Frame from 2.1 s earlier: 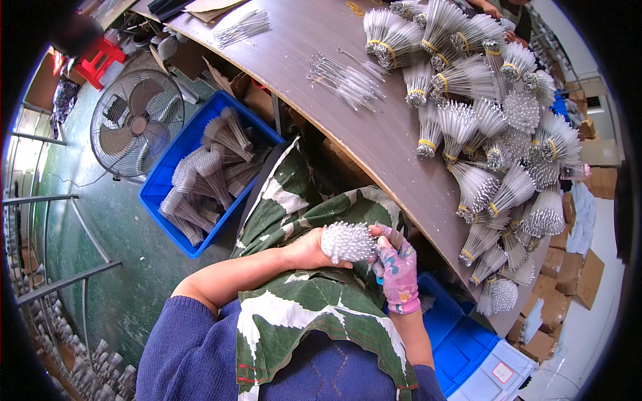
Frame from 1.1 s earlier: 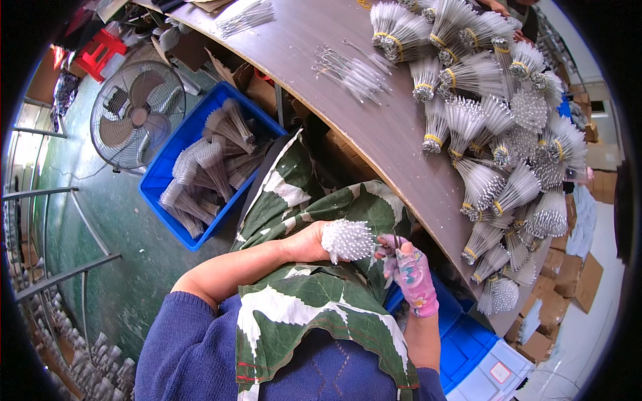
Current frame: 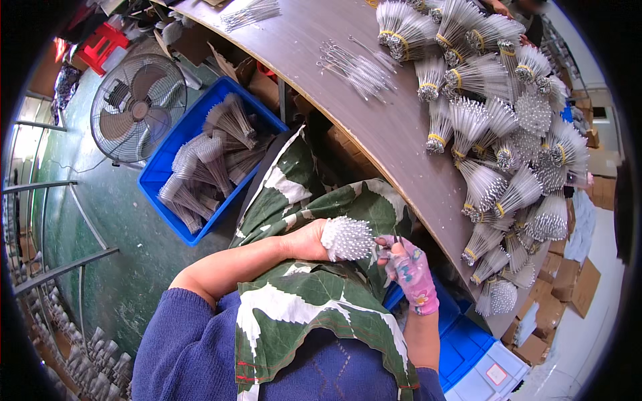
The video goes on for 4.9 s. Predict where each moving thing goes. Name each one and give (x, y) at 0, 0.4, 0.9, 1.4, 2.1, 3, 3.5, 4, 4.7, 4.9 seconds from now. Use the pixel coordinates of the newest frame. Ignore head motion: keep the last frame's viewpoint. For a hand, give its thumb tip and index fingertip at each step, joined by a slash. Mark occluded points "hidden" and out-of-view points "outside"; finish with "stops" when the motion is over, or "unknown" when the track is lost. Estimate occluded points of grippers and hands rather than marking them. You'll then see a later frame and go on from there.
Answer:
small blue-handled snips: (393, 253) (397, 245) (396, 247) (396, 247) (392, 240) (398, 259) (389, 257) (386, 258) (381, 258) (377, 258)
left hand: (347, 259)/(361, 243) (341, 258)/(358, 238) (343, 261)/(357, 236) (345, 257)/(356, 232) (344, 257)/(351, 231) (345, 249)/(350, 224) (343, 248)/(352, 229) (343, 249)/(351, 230) (338, 242)/(347, 223) (336, 240)/(346, 222)
right hand: (396, 244)/(379, 244) (382, 243)/(381, 229) (377, 247)/(375, 237) (375, 249)/(380, 231) (376, 241)/(376, 218) (409, 239)/(380, 245) (390, 245)/(381, 255) (385, 246)/(382, 258) (377, 250)/(373, 265) (375, 251)/(372, 264)

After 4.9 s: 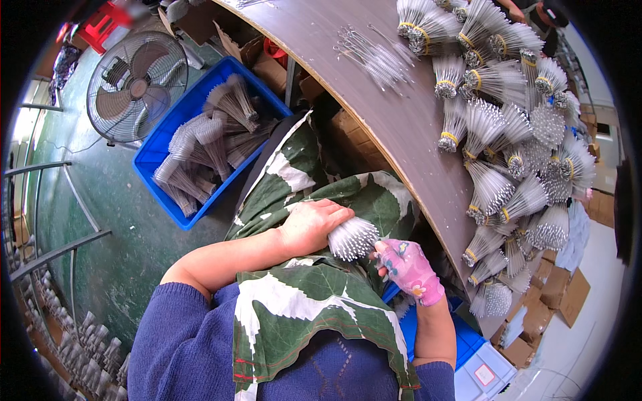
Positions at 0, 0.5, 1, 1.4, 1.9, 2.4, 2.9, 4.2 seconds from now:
bundle of thin white-tipped wire brushes: (352, 239) (351, 236) (350, 238) (351, 240) (352, 236) (352, 236) (352, 231) (356, 217)
small blue-handled snips: (380, 254) (384, 253) hidden hidden hidden hidden (382, 255) (387, 239)
left hand: (339, 232)/(350, 214) (339, 232)/(350, 214) (342, 236)/(352, 219) (344, 239)/(353, 222) (343, 236)/(350, 219) (339, 237)/(347, 219) (344, 233)/(353, 213) (351, 241)/(355, 212)
right hand: (379, 247)/(374, 259) (388, 242)/(380, 259) (381, 247)/(389, 253) (378, 247)/(388, 254) (374, 263)/(366, 256) (368, 257)/(369, 255) (381, 249)/(373, 263) (370, 236)/(384, 208)

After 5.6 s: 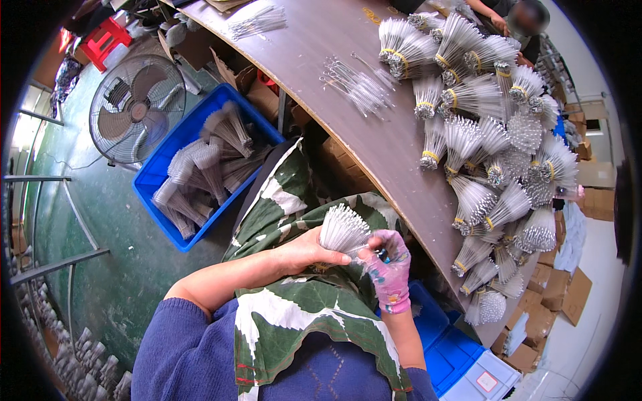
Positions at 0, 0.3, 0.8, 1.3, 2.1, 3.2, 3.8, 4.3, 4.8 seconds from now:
bundle of thin white-tipped wire brushes: (343, 233) (341, 235) (343, 235) (346, 237) (342, 239) (345, 248) (349, 254) stops
left hand: (348, 260)/(359, 236) (349, 251)/(357, 236) (349, 251)/(354, 235) (349, 249)/(352, 229) (346, 257)/(353, 237) (347, 255)/(357, 243) (350, 266)/(359, 248) stops
right hand: (361, 252)/(373, 240) (362, 252)/(374, 236) (364, 251)/(375, 245) (370, 250)/(380, 240) (368, 256)/(376, 243) (371, 260)/(381, 248) (370, 259)/(381, 254) (369, 266)/(379, 244) (364, 262)/(376, 248)

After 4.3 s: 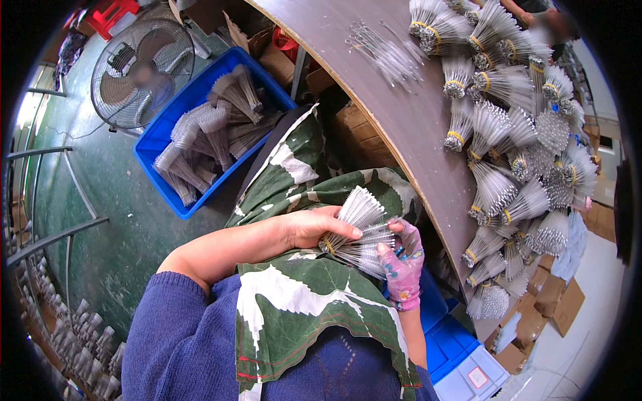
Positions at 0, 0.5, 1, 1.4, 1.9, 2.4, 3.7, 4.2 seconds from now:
bundle of thin white-tipped wire brushes: (358, 234) (359, 234) (360, 233) (361, 234) (363, 234) (362, 235) (432, 206) (446, 201)
small blue-handled snips: (399, 248) (396, 243) (396, 244) (399, 247) (400, 243) (401, 244) (468, 219) (487, 208)
left hand: (359, 232)/(371, 225) (359, 239)/(371, 229) (359, 237)/(371, 227) (361, 241)/(371, 229) (358, 229)/(372, 224) (358, 235)/(370, 223) (424, 231)/(438, 202) (438, 215)/(451, 192)
right hand: (381, 246)/(393, 223) (377, 242)/(390, 227) (379, 243)/(396, 218) (379, 246)/(391, 227) (384, 238)/(394, 230) (382, 241)/(393, 223) (447, 216)/(458, 204) (467, 203)/(474, 192)

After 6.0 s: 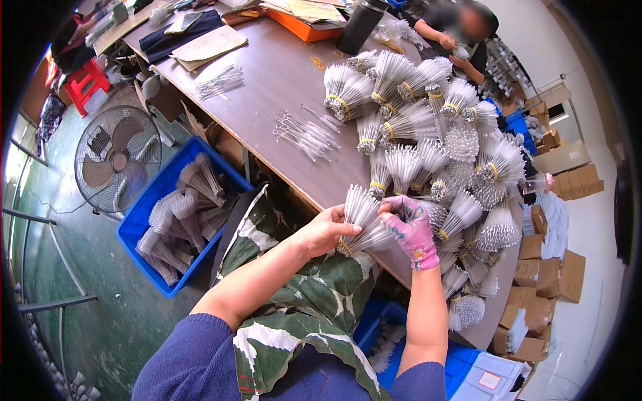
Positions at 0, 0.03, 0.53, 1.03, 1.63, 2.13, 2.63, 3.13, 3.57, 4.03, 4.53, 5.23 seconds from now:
bundle of thin white-tipped wire brushes: (363, 222) (363, 222) (362, 226) (361, 225) (362, 228) (363, 228) (367, 223) (372, 226) (374, 228) stops
small blue-handled snips: (400, 213) (400, 213) (394, 211) (399, 217) (401, 216) (402, 217) (420, 241) (391, 269) stops
left hand: (360, 229)/(368, 211) (360, 229)/(367, 211) (368, 241)/(371, 218) (361, 233)/(369, 218) (364, 235)/(366, 219) (365, 235)/(364, 218) (371, 238)/(365, 214) (375, 242)/(372, 221) stops
right hand: (384, 217)/(383, 203) (383, 216)/(383, 203) (376, 216)/(381, 209) (381, 223)/(383, 206) (382, 224)/(387, 206) (384, 224)/(388, 207) (427, 210)/(423, 197) (404, 237)/(376, 248) (406, 237)/(380, 248) stops

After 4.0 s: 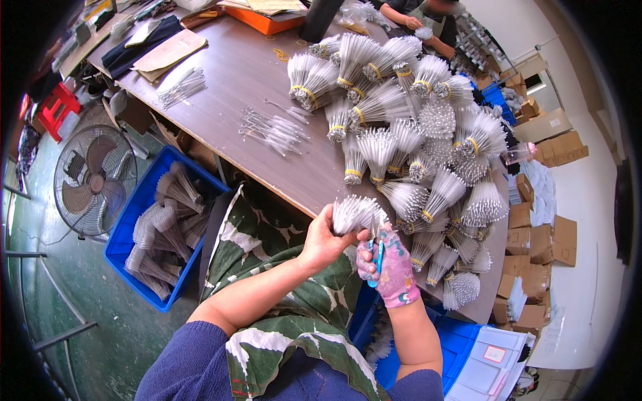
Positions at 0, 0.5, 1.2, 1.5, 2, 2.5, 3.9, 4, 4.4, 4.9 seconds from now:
small blue-handled snips: (376, 255) (376, 253) (377, 255) (380, 254) (386, 252) (407, 212) (413, 242) (412, 232) (387, 200) (349, 164)

